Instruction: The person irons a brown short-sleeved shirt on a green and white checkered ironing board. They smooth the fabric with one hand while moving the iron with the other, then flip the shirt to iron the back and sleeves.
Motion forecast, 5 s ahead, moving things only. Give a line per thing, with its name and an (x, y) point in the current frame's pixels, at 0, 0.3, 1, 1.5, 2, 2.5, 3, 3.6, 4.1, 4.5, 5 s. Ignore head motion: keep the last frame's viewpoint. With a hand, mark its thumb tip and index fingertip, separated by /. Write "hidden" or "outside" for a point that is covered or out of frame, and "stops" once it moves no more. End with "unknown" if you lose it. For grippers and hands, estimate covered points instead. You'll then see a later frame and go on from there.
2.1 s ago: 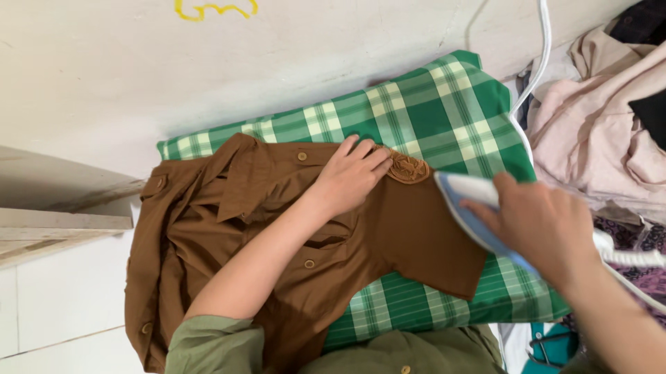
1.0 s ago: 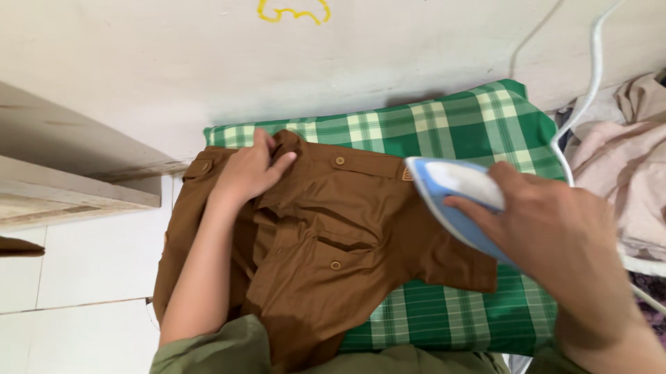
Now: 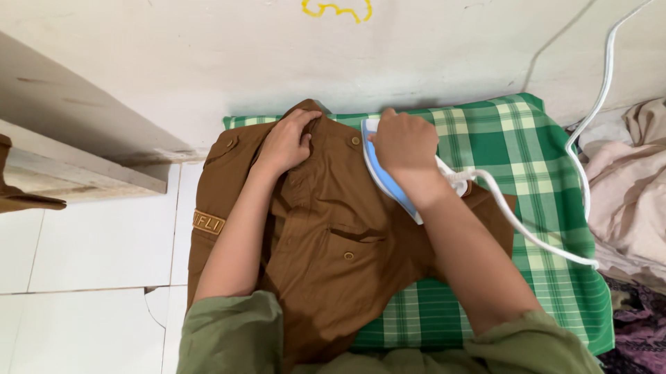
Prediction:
blue and white iron: (401, 171) (403, 184) (400, 152) (391, 117) (408, 124) (525, 121) outside (583, 143) (579, 150) (600, 144) (600, 144)
brown short-sleeved shirt: (317, 234) (322, 233) (323, 230) (331, 228) (327, 225) (323, 226) (317, 221) (321, 216) (316, 210) (314, 212) (329, 213)
left hand: (307, 137)/(318, 113) (306, 136)/(317, 112) (305, 135)/(315, 108) (306, 134)/(312, 106) (304, 133)/(310, 106) (307, 133)/(312, 108) (306, 129)/(310, 105) (310, 127)/(315, 102) (309, 125)/(315, 101) (313, 120)/(314, 100) (298, 116)/(294, 91)
right hand: (367, 142)/(392, 136) (371, 155)/(395, 150) (363, 128)/(384, 115) (365, 116)/(369, 90) (376, 122)/(385, 97) (518, 111)/(539, 93) outside (561, 156)/(579, 146) (558, 157)/(581, 143) (587, 160)/(602, 149) (524, 184)/(533, 180)

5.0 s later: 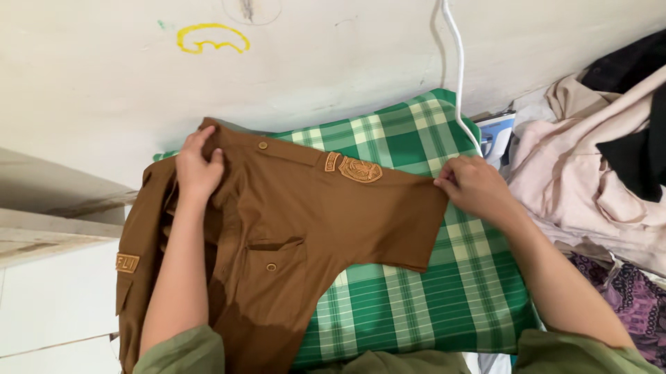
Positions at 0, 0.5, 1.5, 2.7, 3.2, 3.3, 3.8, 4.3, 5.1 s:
brown short-sleeved shirt: (260, 239) (256, 240) (262, 239) (173, 237) (151, 218) (127, 214) (122, 129) (171, 125) (286, 115)
left hand: (219, 150)/(210, 127) (359, 226)/(364, 184) (226, 144)/(193, 136) outside unknown
right hand: (438, 180)/(445, 175) (408, 280)/(411, 268) (354, 306)/(340, 256) (232, 293)/(246, 269) (163, 297)/(182, 258) (133, 265)/(156, 232) (275, 127)/(257, 104) (314, 113)/(301, 90) (531, 83)/(520, 65)

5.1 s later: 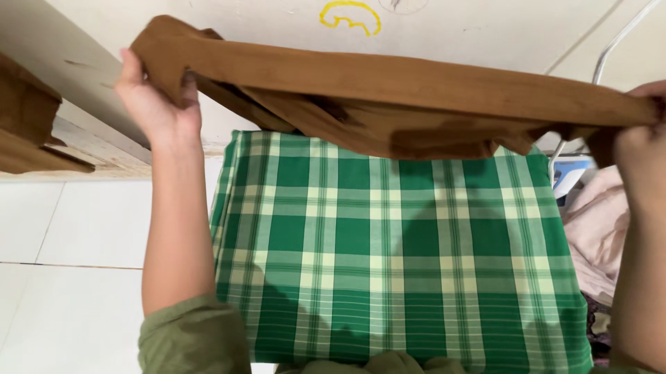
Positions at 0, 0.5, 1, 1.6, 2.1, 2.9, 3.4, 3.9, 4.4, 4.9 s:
brown short-sleeved shirt: (385, 104) (368, 197) (360, 208) (370, 223) (373, 221) (369, 208) (369, 209) (372, 210) (373, 209) (367, 207)
left hand: (118, 55)/(142, 44) (172, 192)/(170, 193) (146, 238)/(135, 230) (308, 179)/(328, 166) (305, 182)/(283, 145) (297, 199)/(287, 183) (293, 242)/(288, 229) (302, 228)/(292, 225) (301, 220)/(295, 223) (282, 224)/(270, 223)
right hand: (628, 132)/(623, 112) (530, 284)/(520, 261) (528, 282)/(544, 248) (504, 181)/(502, 169) (493, 189)/(493, 184) (507, 200)/(517, 187) (509, 326)/(502, 305) (500, 323)/(497, 300) (492, 314)/(493, 293) (497, 311)/(490, 294)

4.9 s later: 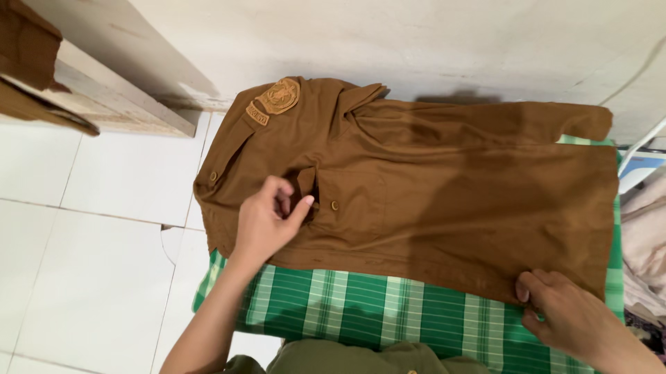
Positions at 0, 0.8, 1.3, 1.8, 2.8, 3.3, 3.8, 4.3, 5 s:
blue and white iron: (638, 169) (638, 169) (638, 169) (638, 169) (638, 169) (638, 169) (638, 169) (628, 176) outside
brown short-sleeved shirt: (401, 190) (401, 193) (402, 193) (397, 197) (399, 224) (390, 208) stops
left hand: (307, 199)/(294, 197) (267, 200)/(274, 192) (295, 259)/(300, 244) (249, 270)/(265, 258) (403, 240)/(381, 173) (454, 323)/(451, 241) (517, 287)/(527, 210) (610, 300)/(632, 226) (451, 298)/(473, 253)
right hand: (528, 315)/(523, 296) (530, 319)/(527, 302) (534, 321)/(525, 299) (549, 319)/(537, 295) (472, 217)/(507, 173) (454, 287)/(492, 240) (652, 227)/(644, 219) (608, 189)/(623, 179) outside

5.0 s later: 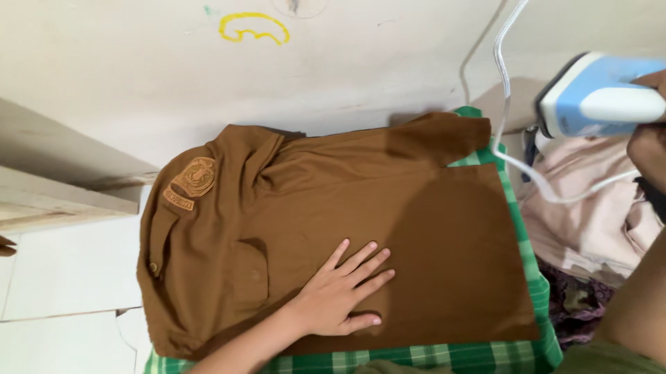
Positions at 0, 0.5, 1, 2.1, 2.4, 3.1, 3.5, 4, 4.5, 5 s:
blue and white iron: (609, 97) (370, 212) (350, 216) (346, 214) (309, 205) (322, 224) (399, 283) (514, 254) (490, 211) (493, 217)
left hand: (380, 321)/(390, 271) (321, 326)/(325, 292) (291, 285)/(253, 238) (301, 284)/(251, 236) stops
right hand: (609, 126)/(600, 108) (348, 224)/(332, 209) (321, 237)/(350, 207) (304, 211)/(343, 197) (268, 206)/(306, 191) (284, 225)/(320, 209) (383, 284)/(421, 272) (490, 227)/(546, 231) (468, 176)/(517, 187) (473, 180)/(524, 200)

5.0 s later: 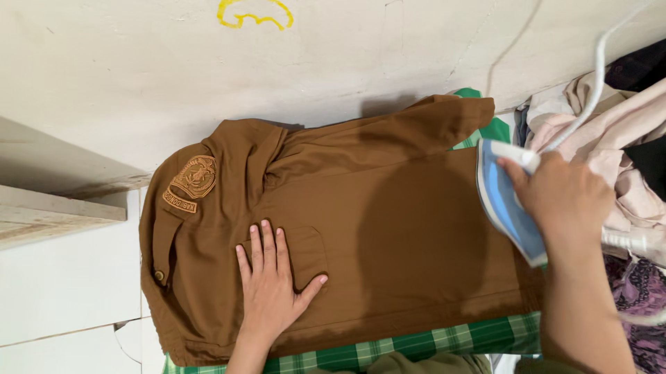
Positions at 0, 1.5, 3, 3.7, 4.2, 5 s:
blue and white iron: (520, 199) (448, 172) (386, 192) (368, 204) (333, 191) (403, 250)
right hand: (499, 163)/(549, 181) (418, 146)/(456, 151) (354, 175)/(391, 168) (335, 193)/(370, 180) (297, 182)/(335, 169) (367, 251)/(400, 232)

